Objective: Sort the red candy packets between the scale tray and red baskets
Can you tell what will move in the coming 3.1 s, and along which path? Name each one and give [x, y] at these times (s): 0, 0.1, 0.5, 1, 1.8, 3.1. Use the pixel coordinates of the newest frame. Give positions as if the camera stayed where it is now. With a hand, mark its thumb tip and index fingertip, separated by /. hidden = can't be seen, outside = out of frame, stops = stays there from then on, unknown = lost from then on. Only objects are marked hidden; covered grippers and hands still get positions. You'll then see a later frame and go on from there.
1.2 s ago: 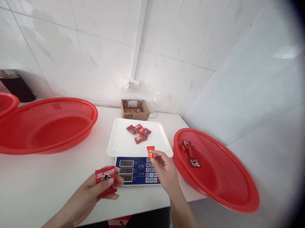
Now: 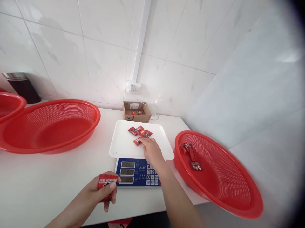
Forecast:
large red packet with black character: [108, 186] [108, 186] [108, 184] [110, 186] [107, 189] [133, 212]
left hand: [118, 180]/[122, 180] [118, 179]/[121, 180] [117, 179]/[120, 182] [119, 181]/[121, 184] [117, 185]/[120, 187] [137, 224]/[137, 212]
right hand: [145, 145]/[137, 139] [143, 145]/[135, 140] [145, 137]/[141, 131] [147, 137]/[142, 132] [141, 134]/[133, 132] [136, 219]/[133, 204]

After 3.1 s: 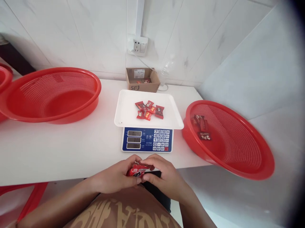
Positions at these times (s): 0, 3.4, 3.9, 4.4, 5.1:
large red packet with black character: [140, 170] hidden hidden [130, 153] [126, 133]
white and red candy packet: hidden hidden hidden [206, 121] [143, 137]
right hand: [143, 175]/[139, 164] [198, 130]/[198, 128] [193, 140]/[190, 133] [205, 117]/[204, 121] [149, 134]/[149, 143]

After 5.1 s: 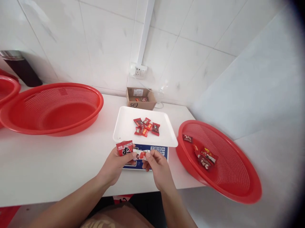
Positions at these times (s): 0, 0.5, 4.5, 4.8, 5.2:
large red packet with black character: [125, 149] [128, 153] [211, 166] [204, 156] [191, 150]
white and red candy packet: [141, 155] [140, 158] [153, 137] stops
red plastic basket: [52, 109] [52, 109] [55, 107] [60, 110] [70, 116]
left hand: [137, 151]/[134, 147] [140, 154]/[136, 152] [90, 119]/[86, 111] unknown
right hand: [147, 151]/[147, 160] [142, 155]/[142, 158] [200, 158]/[199, 153] [196, 152]/[198, 147] [188, 149]/[188, 142]

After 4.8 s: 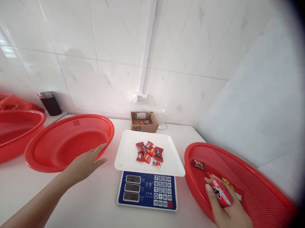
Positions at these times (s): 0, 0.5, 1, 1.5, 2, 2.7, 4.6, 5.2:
large red packet with black character: [220, 192] [203, 182] [203, 183] [202, 185] [202, 184] [203, 184] [203, 182] [196, 170]
red plastic basket: [72, 139] [79, 144] [79, 144] [79, 144] [79, 144] [79, 144] [79, 144] [73, 132]
right hand: [208, 185]/[211, 179] [197, 180]/[197, 172] [196, 181]/[197, 171] [196, 181]/[196, 172] [196, 180]/[197, 172] [197, 181]/[197, 172] [196, 180]/[196, 173] [187, 167]/[189, 164]

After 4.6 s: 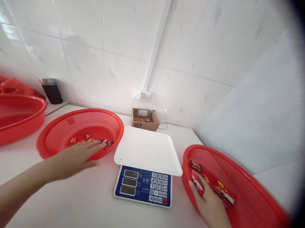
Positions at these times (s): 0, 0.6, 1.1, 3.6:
large red packet with black character: [197, 182] [192, 170] [146, 146] [141, 151]
red plastic basket: [81, 134] [73, 121] [90, 119] [90, 119]
maroon packet with nut picture: hidden hidden [218, 203] [214, 178]
left hand: [97, 158]/[105, 145] [101, 144]/[103, 137] [113, 155]/[116, 152] unknown
right hand: [192, 180]/[192, 173] [186, 166]/[188, 164] [147, 138]/[146, 136] [210, 170]/[207, 161]

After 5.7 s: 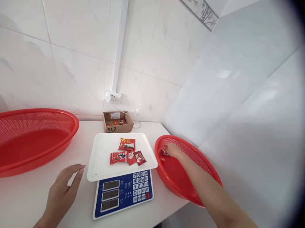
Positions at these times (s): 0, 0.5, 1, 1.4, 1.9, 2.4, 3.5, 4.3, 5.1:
red packet with white circle: [131, 158] [131, 158] [131, 158] [131, 158] [131, 158] [131, 158] [116, 179] [116, 172] [117, 170]
small orange-red candy packet: [163, 160] hidden hidden hidden hidden hidden hidden [130, 157] [122, 174]
left hand: [81, 172]/[83, 168] [81, 170]/[82, 167] [81, 172]/[82, 168] [80, 170]/[82, 167] [82, 172]/[84, 169] [82, 171]/[85, 169] [117, 180]/[112, 187] [119, 176]/[123, 165] [124, 175]/[121, 186]

